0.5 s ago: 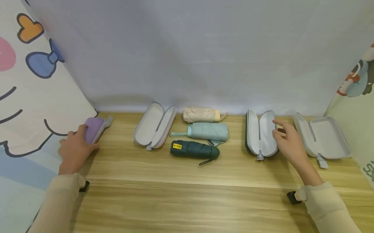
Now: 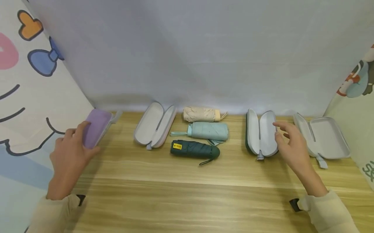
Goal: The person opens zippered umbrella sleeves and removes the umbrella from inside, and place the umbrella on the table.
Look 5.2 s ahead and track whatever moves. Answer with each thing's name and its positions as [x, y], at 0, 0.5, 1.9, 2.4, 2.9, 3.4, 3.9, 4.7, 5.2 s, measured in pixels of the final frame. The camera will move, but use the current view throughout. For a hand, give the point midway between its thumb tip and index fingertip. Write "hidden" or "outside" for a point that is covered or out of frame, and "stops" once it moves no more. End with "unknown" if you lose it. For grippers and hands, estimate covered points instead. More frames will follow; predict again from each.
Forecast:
purple zippered umbrella case: [95, 129] [123, 139] [191, 175] [196, 172] [201, 170] [201, 172] [198, 178] stops
left hand: [98, 133] [119, 142] [182, 176] [188, 173] [193, 172] [194, 175] [191, 179] [194, 182] [194, 183]
right hand: [267, 127] [259, 136] [222, 170] [222, 173] [218, 177] [219, 177] [219, 182] [219, 189] [222, 189]

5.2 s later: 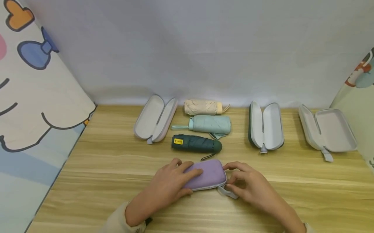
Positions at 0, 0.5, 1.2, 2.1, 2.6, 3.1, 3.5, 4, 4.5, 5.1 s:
purple zippered umbrella case: [200, 176] [201, 177] [201, 180] [203, 185] stops
left hand: [196, 178] [195, 179] [195, 182] [196, 186] stops
right hand: [224, 184] [227, 183] [229, 178] [230, 175] [230, 176] [230, 177] [230, 177] [230, 177] [229, 176] [229, 171]

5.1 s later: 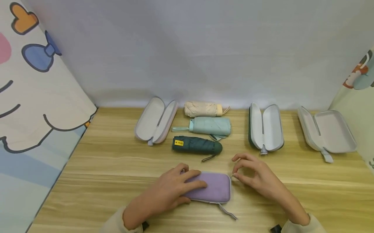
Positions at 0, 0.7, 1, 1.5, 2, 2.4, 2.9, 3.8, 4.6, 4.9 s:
purple zippered umbrella case: [205, 187] [207, 190] [208, 191] [211, 191] [212, 189] [212, 188] [209, 191] [208, 196] stops
left hand: [196, 189] [197, 192] [197, 192] [199, 184] [203, 179] [205, 180] [207, 184] [208, 192] [204, 193] [212, 198]
right hand: [229, 172] [222, 168] [220, 169] [218, 168] [217, 168] [216, 169] [215, 169] [215, 167] stops

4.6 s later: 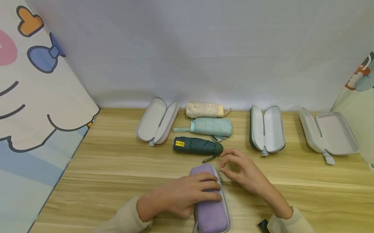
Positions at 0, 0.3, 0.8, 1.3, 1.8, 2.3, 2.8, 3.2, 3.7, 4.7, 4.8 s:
purple zippered umbrella case: [209, 198] [208, 198] [207, 198] [207, 199] [207, 200] [207, 200] [207, 200] [205, 197] [204, 193] [202, 187] [201, 187]
left hand: [204, 194] [213, 198] [217, 204] [215, 211] [214, 213] [213, 214] [213, 215] [208, 214] [201, 203] [194, 190] [193, 188]
right hand: [217, 167] [218, 167] [218, 168] [219, 167] [220, 167] [219, 165] [219, 166] [223, 170] [228, 176] [227, 185] [226, 186]

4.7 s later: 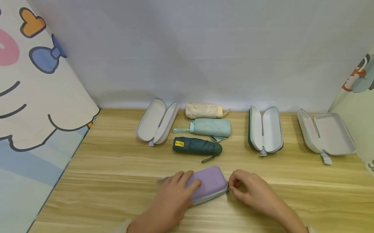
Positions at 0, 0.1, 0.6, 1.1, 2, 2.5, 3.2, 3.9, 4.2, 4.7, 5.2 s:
left hand: [193, 190] [193, 188] [191, 182] [191, 182] [192, 183] [192, 182] [192, 184] [192, 181] stops
right hand: [225, 185] [225, 186] [223, 188] [224, 189] [225, 175] [222, 168] [217, 166] [216, 168] [217, 168] [217, 169] [213, 167]

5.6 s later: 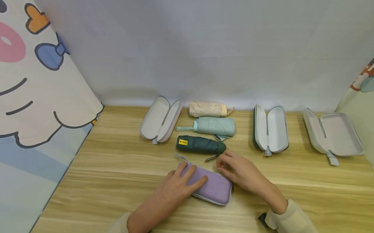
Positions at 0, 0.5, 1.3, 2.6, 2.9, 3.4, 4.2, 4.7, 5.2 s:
left hand: [196, 179] [197, 181] [197, 183] [196, 182] [193, 181] [192, 182] [192, 175] [196, 167] [205, 185]
right hand: [214, 167] [210, 166] [203, 165] [198, 162] [203, 166] [205, 184] [209, 178] [211, 163] [213, 157]

